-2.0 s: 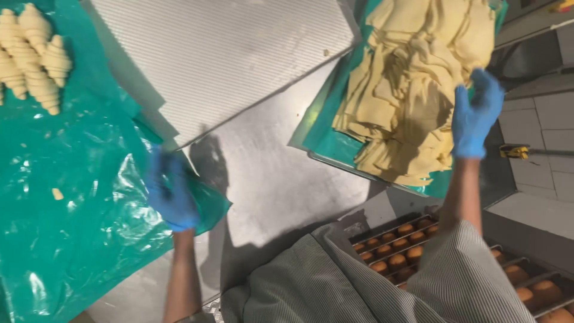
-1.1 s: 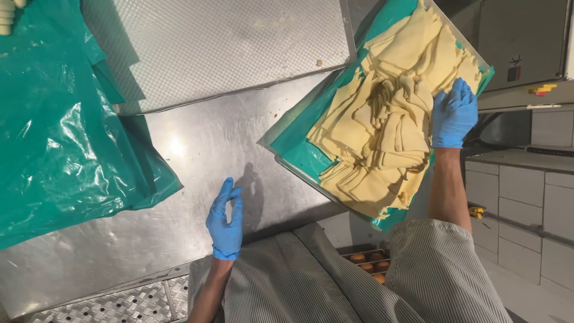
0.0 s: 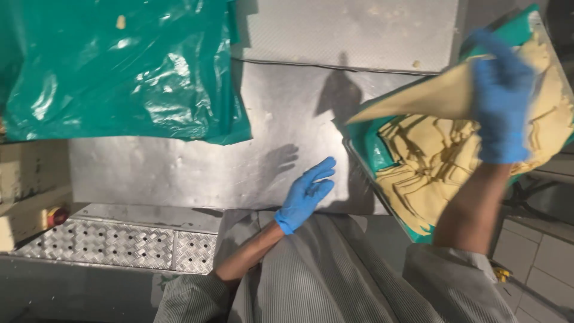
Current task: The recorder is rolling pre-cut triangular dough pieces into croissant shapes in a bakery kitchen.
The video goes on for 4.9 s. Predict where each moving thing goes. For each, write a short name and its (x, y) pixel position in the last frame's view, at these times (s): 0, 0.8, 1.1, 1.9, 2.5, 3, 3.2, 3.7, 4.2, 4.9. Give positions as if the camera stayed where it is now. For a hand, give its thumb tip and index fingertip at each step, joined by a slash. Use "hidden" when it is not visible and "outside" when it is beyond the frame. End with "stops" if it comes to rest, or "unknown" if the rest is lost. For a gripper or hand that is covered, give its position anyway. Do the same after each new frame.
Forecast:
triangular croissant dough piece: (435, 97) (279, 167) (275, 182) (273, 182) (282, 163) (276, 146) (274, 153) (284, 170) (284, 175) (273, 174)
left hand: (330, 186)/(329, 161) (264, 184)/(271, 182) (265, 200)/(270, 192) (301, 233)/(287, 200) (306, 236)/(293, 202) (300, 236)/(290, 206) (291, 235)/(287, 211) (280, 246)/(271, 218) (279, 245)/(278, 220) (273, 244)/(271, 216)
right hand: (480, 63)/(478, 45) (298, 198)/(291, 195) (281, 172)/(269, 176) (267, 167)/(263, 166) (277, 107)/(270, 108) (270, 52)/(262, 59) (270, 50)/(263, 57) (304, 185)/(314, 159) (285, 242)/(286, 220) (275, 241)/(277, 214)

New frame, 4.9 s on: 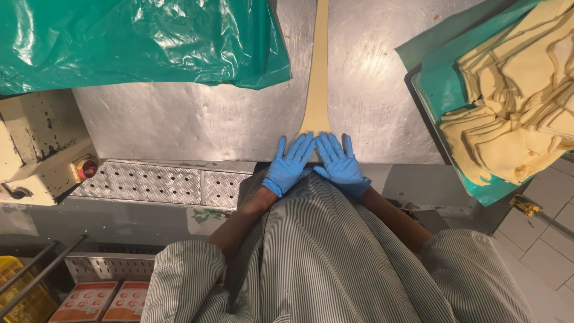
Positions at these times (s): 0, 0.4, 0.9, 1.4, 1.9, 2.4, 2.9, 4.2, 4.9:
triangular croissant dough piece: (317, 92) (315, 91) (314, 91) (310, 89) (310, 77) (308, 74) (308, 73) (313, 91) (321, 113)
left hand: (311, 171)/(313, 140) (310, 172)/(311, 138) (312, 165)/(310, 128) (315, 165)/(310, 126) (308, 127)/(308, 107) (304, 111)/(308, 97) (304, 106)/(305, 88) (308, 101)/(311, 75) (317, 125)/(321, 100)
right hand: (314, 167)/(319, 138) (311, 167)/(315, 138) (310, 158)/(316, 129) (312, 155)/(315, 125) (315, 125)/(314, 113) (314, 116)/(313, 100) (312, 108)/(310, 92) (316, 103)/(314, 92) (328, 129)/(335, 112)

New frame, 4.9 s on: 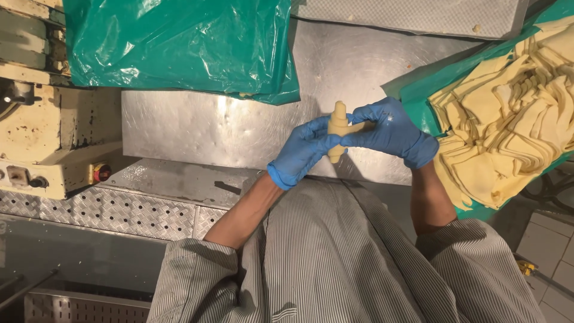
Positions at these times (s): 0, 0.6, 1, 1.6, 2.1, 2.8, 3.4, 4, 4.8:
triangular croissant dough piece: (339, 128) (342, 131) (345, 134) (347, 136) (348, 133) (356, 132) (362, 133) (369, 128) outside
left hand: (334, 139)/(337, 119) (337, 139)/(345, 120) (336, 139)/(344, 121) (336, 140)/(347, 123) (340, 140)/(353, 121) (349, 143)/(356, 120) (359, 143)/(367, 122) (359, 137)/(369, 119) outside
right hand: (346, 141)/(353, 127) (353, 138)/(368, 131) (356, 137)/(369, 132) (360, 138)/(379, 132) (360, 136)/(378, 129) (366, 139)/(385, 132) (383, 136)/(392, 132) (382, 123)/(386, 114) (396, 60)/(418, 50)

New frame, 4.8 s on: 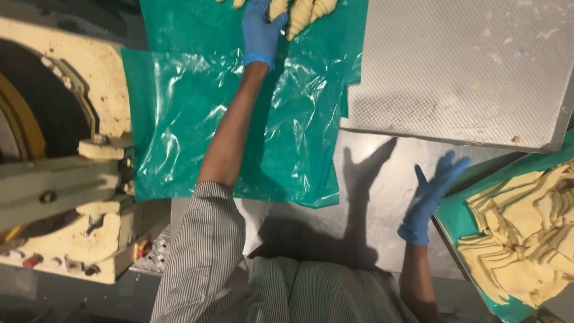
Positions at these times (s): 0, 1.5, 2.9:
left hand: (286, 15)/outside (414, 225)/(423, 197) (421, 228)/(429, 200)
right hand: (446, 179)/(467, 160) outside outside

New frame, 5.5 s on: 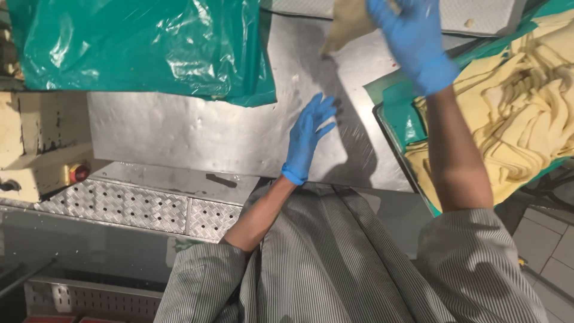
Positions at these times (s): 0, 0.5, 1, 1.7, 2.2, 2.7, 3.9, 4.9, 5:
triangular croissant dough piece: hidden (306, 110) (311, 124) (317, 113) (325, 94) (321, 100) (315, 103) (310, 92) (309, 92)
left hand: (309, 114)/(319, 97) (292, 133)/(296, 126) (320, 188)/(310, 165) (336, 178)/(326, 142) (341, 178)/(332, 143) (339, 180)/(326, 142) (319, 183)/(313, 144) (314, 149)/(309, 117) (308, 140)/(308, 117)

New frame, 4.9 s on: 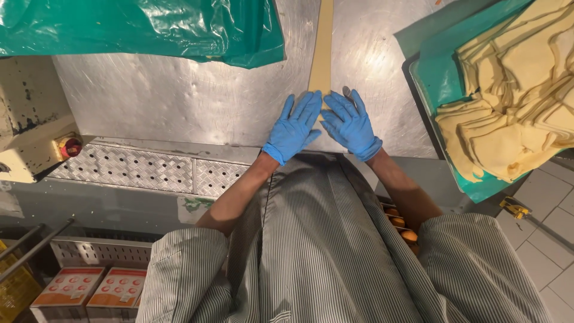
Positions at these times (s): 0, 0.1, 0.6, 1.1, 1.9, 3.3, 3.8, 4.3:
triangular croissant dough piece: (320, 72) (319, 71) (315, 65) (314, 66) (302, 100) (312, 128) (315, 129) (317, 127)
left hand: (320, 135)/(318, 99) (314, 124)/(316, 99) (308, 108)/(315, 90) (311, 105)/(313, 84) (288, 106)/(291, 85) (301, 139)/(306, 109) (304, 144)/(311, 110) (306, 145)/(316, 111)
right hand: (323, 122)/(324, 107) (322, 120)/(322, 109) (316, 111)/(318, 94) (315, 106)/(315, 90) (305, 106)/(307, 93) (324, 137)/(334, 123) (328, 137)/(338, 123) (333, 140)/(342, 124)

